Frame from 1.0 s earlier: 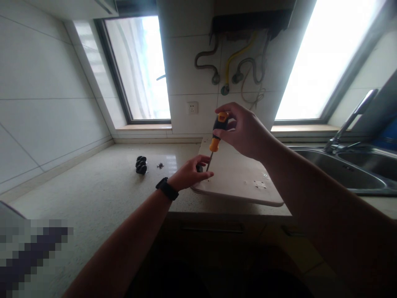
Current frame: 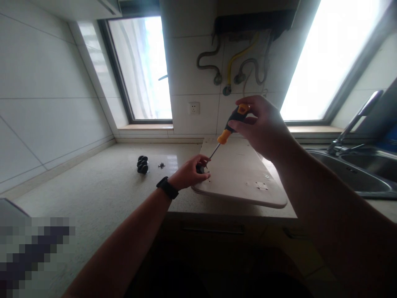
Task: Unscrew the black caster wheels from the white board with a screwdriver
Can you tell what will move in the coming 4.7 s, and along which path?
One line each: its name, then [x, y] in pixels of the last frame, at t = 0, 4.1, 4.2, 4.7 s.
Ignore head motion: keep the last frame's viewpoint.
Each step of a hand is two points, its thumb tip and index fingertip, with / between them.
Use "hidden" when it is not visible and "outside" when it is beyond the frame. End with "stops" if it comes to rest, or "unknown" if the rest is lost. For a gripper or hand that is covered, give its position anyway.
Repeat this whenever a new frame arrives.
orange and black screwdriver: [225, 135] hidden [312, 234] [298, 237]
black caster wheel: [201, 168] [135, 171] stops
left hand: [210, 176]/[210, 161] [190, 154]/[190, 151] [222, 187]/[221, 169] [222, 197]/[238, 193]

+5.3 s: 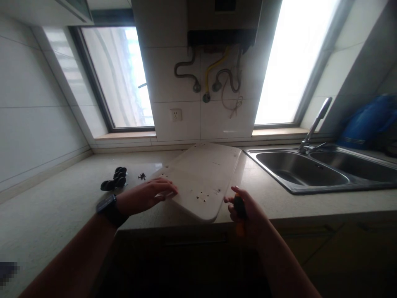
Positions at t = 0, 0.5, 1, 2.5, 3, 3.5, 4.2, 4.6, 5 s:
orange and black screwdriver: [241, 224] [229, 221] [209, 236] hidden [204, 168] [188, 167] [178, 168] [187, 166] [186, 164]
left hand: [166, 200]/[179, 194] [197, 229]/[196, 194] [184, 221]/[193, 197] [182, 211]/[185, 182] [186, 188]/[195, 183] [190, 192]/[196, 188] [190, 192]/[193, 192] [197, 191]/[187, 192] [191, 191]/[196, 185]
right hand: [234, 187]/[230, 193] [221, 189]/[224, 196] [201, 198]/[203, 203] unknown

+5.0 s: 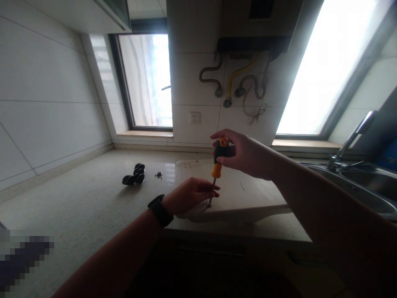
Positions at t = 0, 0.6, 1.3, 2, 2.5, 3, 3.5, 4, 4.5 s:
left hand: [219, 197]/[222, 191] [221, 195]/[211, 193] [217, 198]/[221, 194] [218, 200]/[215, 198] [217, 199]/[219, 196] [221, 200]/[209, 197] [217, 201]/[216, 200] [222, 200]/[211, 197] [217, 206]/[214, 196]
right hand: [216, 160]/[211, 139] [211, 156]/[211, 138] [211, 158]/[215, 142] [210, 156]/[214, 140] [212, 157]/[207, 142] [211, 156]/[207, 142] [210, 159]/[204, 145] [216, 159]/[209, 139] [218, 152]/[216, 134]

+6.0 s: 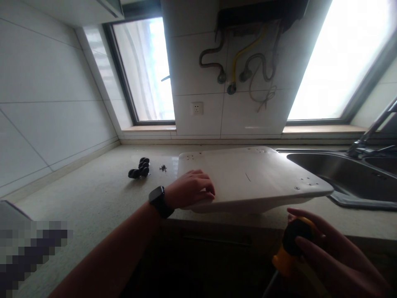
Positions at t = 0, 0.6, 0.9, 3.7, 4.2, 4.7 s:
orange and black screwdriver: [285, 260] [270, 259] [267, 259] hidden hidden hidden
small dark screw: [213, 197] [213, 197] [212, 195] [168, 175] [165, 174] [159, 173]
left hand: [216, 197]/[213, 198] [215, 198]/[213, 197] [214, 201]/[217, 194] [167, 176]/[171, 171] [166, 175]/[166, 176] [162, 171]/[161, 173]
right hand: [294, 239]/[288, 214] [279, 240]/[274, 217] [275, 239]/[270, 217] unknown

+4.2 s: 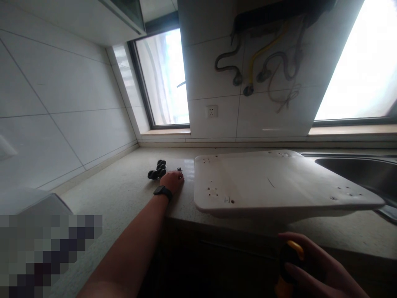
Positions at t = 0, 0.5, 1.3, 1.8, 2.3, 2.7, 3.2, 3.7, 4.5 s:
orange and black screwdriver: hidden hidden outside outside outside [363, 167] [362, 167] [347, 165] [354, 163]
white board: [269, 182] [269, 182] [267, 182] [257, 182] stops
small dark screw: [334, 198] [334, 198] [334, 198] [334, 198] [334, 198] [334, 198] [334, 198] [341, 210] [346, 211]
left hand: [183, 178]/[183, 178] [179, 173]/[178, 175] [262, 221]/[268, 195] [223, 206]/[251, 190] [267, 207]/[273, 203] [329, 191]/[331, 187] [349, 197]/[348, 195] [345, 200]/[341, 196] [347, 202]/[339, 192]

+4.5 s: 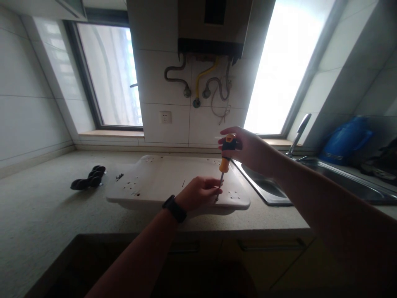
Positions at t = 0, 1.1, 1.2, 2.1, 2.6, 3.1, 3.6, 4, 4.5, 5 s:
orange and black screwdriver: [225, 164] [223, 165] [223, 165] [222, 164] [221, 163] [222, 162] [222, 160] [228, 159] [248, 167] [240, 161]
left hand: [224, 191]/[226, 185] [222, 192]/[226, 190] [223, 191]/[224, 190] [225, 193]/[223, 192] [228, 192]/[219, 189] [223, 189]/[224, 189] [225, 188]/[221, 189] [222, 195]/[222, 185] [221, 200]/[219, 200] [215, 189]/[220, 188]
right hand: [221, 153]/[221, 134] [219, 152]/[229, 139] [223, 152]/[224, 138] [213, 148]/[212, 135] [214, 150]/[217, 133] [222, 150]/[219, 131] [217, 148]/[220, 131] [226, 142]/[229, 129] [250, 151]/[256, 139] [244, 146]/[252, 134]

